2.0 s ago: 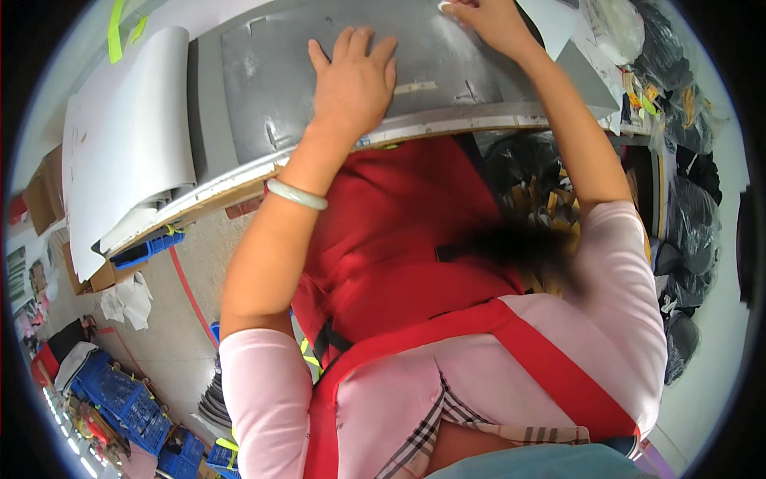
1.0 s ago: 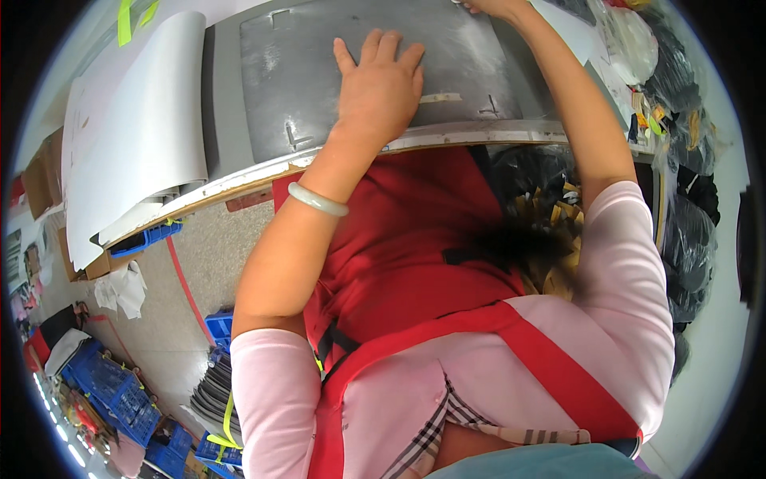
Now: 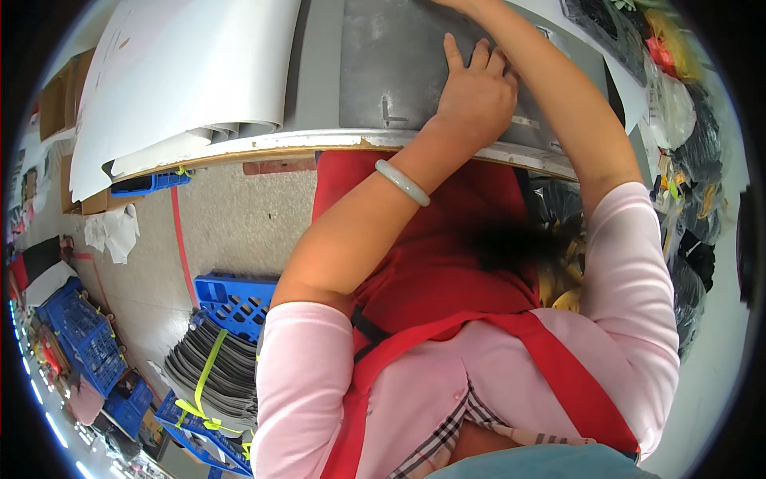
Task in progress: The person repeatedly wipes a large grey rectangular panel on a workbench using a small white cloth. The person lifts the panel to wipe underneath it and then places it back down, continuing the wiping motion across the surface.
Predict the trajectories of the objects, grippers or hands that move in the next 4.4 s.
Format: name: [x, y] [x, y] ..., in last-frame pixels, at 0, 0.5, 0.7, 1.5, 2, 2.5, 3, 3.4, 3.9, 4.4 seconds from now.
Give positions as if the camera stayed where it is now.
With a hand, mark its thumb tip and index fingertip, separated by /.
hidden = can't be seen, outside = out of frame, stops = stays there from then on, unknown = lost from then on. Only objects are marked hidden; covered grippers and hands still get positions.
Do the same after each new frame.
grey slotted template panel: [452, 62] [452, 62] [452, 62] [452, 62] [452, 62] [482, 73] [654, 103] [636, 66] [546, 25] [477, 56]
small white chalk piece: [463, 25] [403, 27] [397, 94] [384, 108] [566, 66] [549, 66] [672, 101] [676, 149] [632, 99] [565, 69]
grey sheet with white backing: [321, 66] [321, 66] [321, 66] [321, 66] [321, 66] [321, 66] [500, 70] [464, 37] [187, 54] [196, 48]
left hand: [511, 89]/[506, 67] [515, 92]/[509, 71] [516, 90]/[504, 76] [513, 93]/[508, 67] [515, 87]/[508, 64] [502, 88]/[515, 77] [608, 141]/[607, 115] outside [87, 125]/[84, 125] [91, 109]/[78, 114]
right hand: outside [406, 20]/[407, 24] [419, 69]/[421, 64] [403, 113]/[407, 91] [571, 67]/[574, 68] [555, 69]/[550, 69] [676, 110]/[665, 92] [673, 139]/[661, 117] [634, 105]/[620, 87] [572, 73]/[564, 73]

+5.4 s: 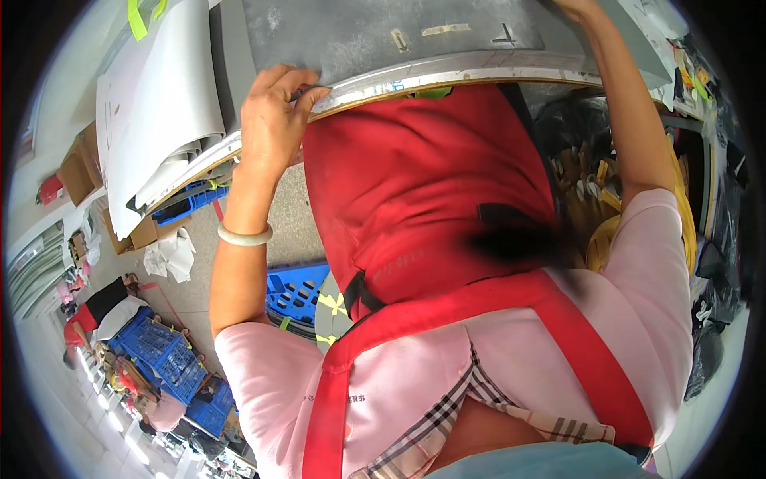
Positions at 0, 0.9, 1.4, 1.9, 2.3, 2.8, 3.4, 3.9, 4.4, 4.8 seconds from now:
grey slotted template panel: [389, 14] [387, 8] [414, 5] [383, 9] stops
small white chalk piece: hidden hidden outside [505, 20] [497, 39] [514, 35] hidden hidden outside outside
left hand: [320, 90]/[309, 77] [318, 91]/[308, 81] [413, 21]/[405, 1] outside stops
right hand: outside outside outside [513, 19]/[511, 20] [503, 38]/[501, 31] [514, 34]/[516, 29] outside outside outside outside

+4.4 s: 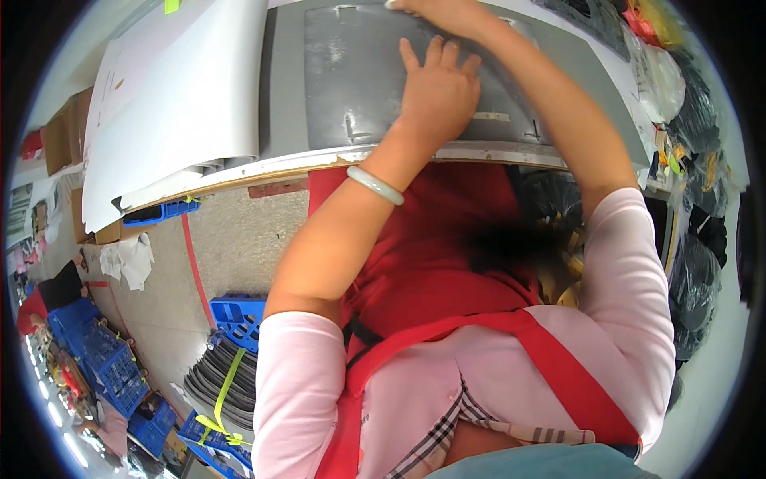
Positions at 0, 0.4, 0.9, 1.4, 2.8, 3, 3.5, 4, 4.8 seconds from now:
grey slotted template panel: [431, 72] [431, 72] [431, 72] [431, 72] [431, 72] [431, 72] [446, 85] [479, 64] [470, 58]
small white chalk piece: [391, 5] [384, 29] [374, 67] [363, 112] [532, 43] [544, 36] hidden hidden [570, 77]
grey sheet with white backing: [290, 81] [290, 81] [290, 81] [290, 81] [290, 81] [290, 81] [351, 84] [407, 93] [603, 72]
left hand: [474, 81]/[472, 56] [484, 79]/[474, 50] [482, 79]/[471, 50] [479, 78]/[474, 62] [475, 72]/[467, 57] [476, 74]/[470, 57] [496, 183]/[501, 170] [439, 126]/[443, 110] [509, 91]/[508, 81]
right hand: [391, 4]/[396, 3] [348, 2]/outside [345, 2]/[350, 5] [372, 106]/[380, 94] [533, 39]/[535, 40] [549, 35]/[544, 34] [600, 30]/[601, 34] [569, 50]/[559, 35] [570, 78]/[562, 68]

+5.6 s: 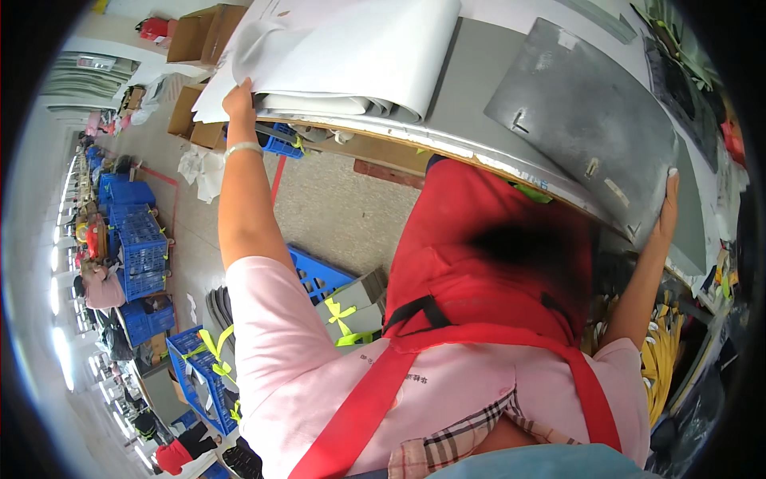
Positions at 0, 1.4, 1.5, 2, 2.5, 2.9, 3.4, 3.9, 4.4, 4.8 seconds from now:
grey slotted template panel: [595, 120] [555, 125] [555, 125] [549, 118] [550, 119] [551, 124] [558, 125] [551, 125] stops
small white chalk piece: [673, 172] hidden hidden hidden hidden hidden [636, 118] [624, 178] [619, 191] [620, 192]
left hand: [246, 75]/[250, 84] [483, 147]/[484, 133] [484, 147]/[484, 133] [480, 145]/[481, 133] [482, 145]/[482, 132] [485, 147]/[484, 134] [590, 138]/[581, 133] [587, 131]/[590, 120] stops
right hand: [671, 171]/[664, 160] [632, 115]/[632, 119] [633, 115]/[633, 119] [626, 110]/[627, 113] [628, 111]/[628, 114] [630, 111]/[630, 116] [638, 120]/[638, 124] [627, 180]/[626, 178] [623, 192]/[624, 187] [624, 191]/[626, 193]

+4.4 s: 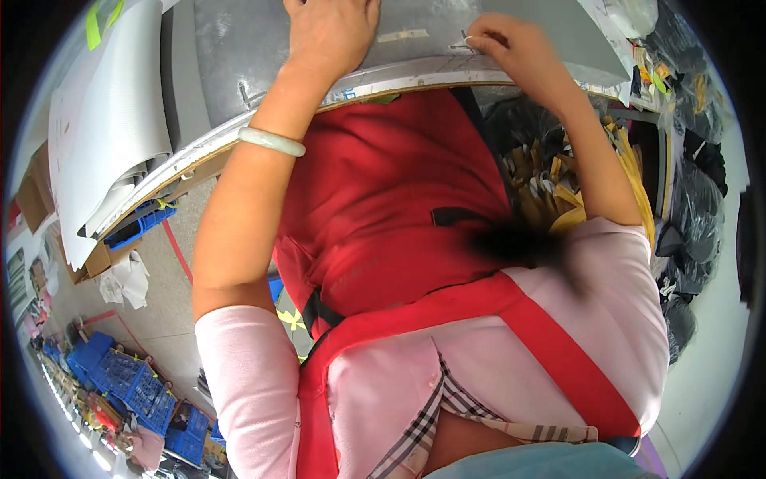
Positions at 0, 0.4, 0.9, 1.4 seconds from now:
small white chalk piece: [467, 41] [469, 40] outside outside
right hand: [472, 39]/[472, 33] [472, 36]/[478, 38] outside outside

